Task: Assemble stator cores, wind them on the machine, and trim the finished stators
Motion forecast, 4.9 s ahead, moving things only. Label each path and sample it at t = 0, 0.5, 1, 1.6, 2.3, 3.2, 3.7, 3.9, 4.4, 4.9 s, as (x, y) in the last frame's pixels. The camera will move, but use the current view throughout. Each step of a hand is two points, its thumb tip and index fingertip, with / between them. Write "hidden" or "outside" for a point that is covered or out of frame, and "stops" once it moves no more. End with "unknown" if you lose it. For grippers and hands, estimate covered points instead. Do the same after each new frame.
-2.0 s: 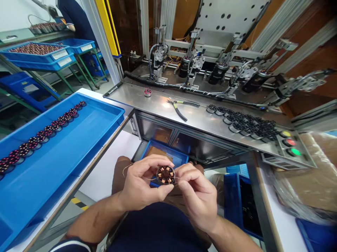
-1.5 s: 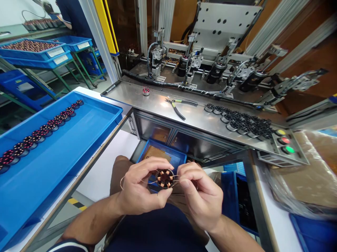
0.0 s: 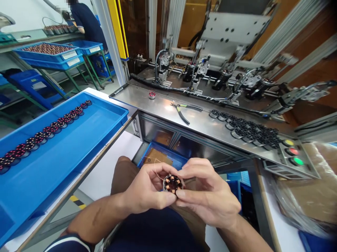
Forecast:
copper-wound stator: (173, 185) (174, 181) (176, 176) (177, 176) (176, 178) (180, 181) (179, 184) (179, 178) (160, 180) (168, 176)
left hand: (178, 204)/(182, 182) (183, 195)/(178, 172) (171, 191)/(179, 174) (159, 191)/(160, 173) (171, 199)/(163, 177) (176, 188)/(177, 178) (166, 169)/(179, 172) (171, 176)/(184, 189) (151, 160)/(170, 179) (155, 162)/(166, 162)
right hand: (178, 198)/(178, 196) (190, 188)/(186, 188) (191, 181)/(188, 184) (191, 176)/(188, 182) (190, 176)/(188, 181) (193, 189)/(191, 182) (194, 182)/(188, 184) (195, 180)/(188, 181) (177, 179)/(168, 183) (186, 171)/(180, 177)

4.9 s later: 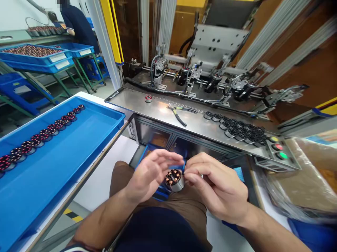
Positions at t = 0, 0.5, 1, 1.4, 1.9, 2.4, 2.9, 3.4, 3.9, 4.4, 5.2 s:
copper-wound stator: (175, 180) (178, 175) (177, 171) (181, 178) (175, 166) (186, 176) (180, 176) (176, 175) (175, 177) (173, 178) (144, 166)
left hand: (161, 167)/(171, 165) (171, 190)/(166, 166) (179, 189)/(182, 165) (181, 192)/(185, 167) (176, 182)/(172, 165) (180, 199)/(175, 157) (184, 189)/(185, 167) (172, 179)/(186, 170) (176, 187)/(181, 172) (176, 193)/(179, 170) (147, 177)/(142, 156)
right hand: (192, 173)/(187, 180) (197, 170)/(194, 179) (198, 171)/(197, 178) (197, 176)/(196, 181) (182, 180)/(181, 191) (188, 188)/(180, 173) (189, 191)/(191, 172) (187, 180)/(184, 181) (196, 187)/(194, 172) (189, 178)/(189, 181) (176, 120)/(179, 107)

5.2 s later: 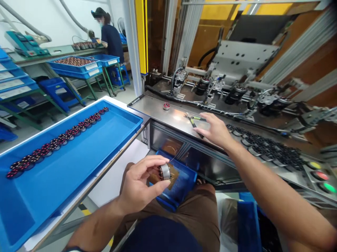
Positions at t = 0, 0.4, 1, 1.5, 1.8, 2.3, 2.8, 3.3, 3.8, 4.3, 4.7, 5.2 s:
copper-wound stator: (164, 172) (150, 166) (170, 171) (187, 178) (182, 178) (182, 178) (183, 180) (187, 187) (187, 190) (190, 196) (192, 197) (184, 187)
green and black wire cutters: (194, 121) (195, 124) (191, 199) (196, 210) (193, 208) (195, 209) (197, 210) (196, 208) (200, 207) (197, 208) (200, 211) (212, 215)
left hand: (165, 183)/(164, 163) (152, 179)/(149, 167) (167, 183)/(171, 174) (184, 192)/(191, 183) (181, 191)/(187, 182) (182, 192)/(188, 184) (182, 194)/(190, 185) (184, 202)/(193, 194) (185, 205)/(191, 180) (189, 209)/(197, 188) (190, 209)/(198, 189) (180, 196)/(189, 179)
right hand: (195, 130)/(199, 118) (194, 130)/(194, 120) (194, 207)/(186, 193) (195, 234)/(195, 199) (193, 229)/(189, 197) (194, 232)/(190, 197) (196, 229)/(192, 199) (196, 227)/(194, 194) (200, 224)/(198, 196) (197, 226)/(196, 195) (198, 224)/(197, 196) (213, 240)/(209, 203)

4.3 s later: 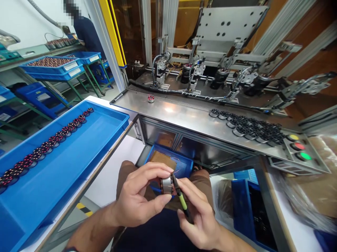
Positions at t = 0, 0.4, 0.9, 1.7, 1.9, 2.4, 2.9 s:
copper-wound stator: (167, 185) (168, 185) (163, 177) stops
green and black wire cutters: (180, 195) (182, 197) (193, 198) (184, 203) (184, 203) (184, 202) (187, 198)
left hand: (167, 197)/(171, 176) (168, 197)/(172, 177) (162, 186)/(164, 169) (159, 179)/(164, 179) (159, 180)/(164, 179) (158, 182)/(164, 179) (158, 179)/(163, 176)
right hand: (182, 211)/(176, 182) (182, 209)/(176, 184) (197, 221)/(189, 188) (196, 240)/(182, 195) (196, 239)/(184, 194) (195, 238)/(182, 194) (189, 223)/(179, 190)

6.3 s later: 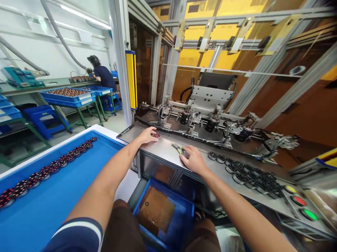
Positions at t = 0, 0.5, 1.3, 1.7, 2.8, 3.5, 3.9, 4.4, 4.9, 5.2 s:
red-wound stator: (156, 135) (159, 204) (178, 232) (176, 230) (182, 236) (177, 236) outside outside (175, 245) (178, 250)
left hand: (160, 134)/(159, 131) (160, 211)/(159, 193) (179, 243)/(173, 227) (181, 245)/(170, 222) outside/(176, 211) outside/(181, 225) outside/(189, 241) outside/(189, 243) outside/(183, 235) outside/(185, 238)
right hand: (180, 155)/(181, 150) (184, 212)/(180, 206) outside outside outside (196, 249)/outside outside outside/(200, 249) outside outside

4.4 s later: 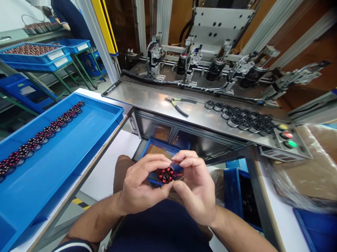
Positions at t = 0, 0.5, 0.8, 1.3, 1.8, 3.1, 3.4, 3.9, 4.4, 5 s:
red-wound stator: (166, 175) (160, 170) (163, 172) (164, 174) (163, 177) (167, 176) (165, 173) (166, 169) (167, 169) (168, 167)
left hand: (171, 183)/(171, 166) (168, 181)/(166, 161) (169, 184)/(167, 162) (169, 189)/(169, 165) (168, 192)/(168, 168) (177, 195)/(168, 167) (176, 190)/(162, 166) (157, 179)/(170, 164) (151, 182)/(160, 175) (162, 175)/(165, 166)
right hand: (178, 179)/(182, 170) (176, 180)/(176, 173) (177, 175)/(177, 182) (181, 181)/(180, 182) (180, 185)/(177, 187) (183, 184)/(177, 184) (180, 177)/(176, 180) (181, 173)/(177, 176) (182, 166)/(180, 173) (181, 172)/(179, 175)

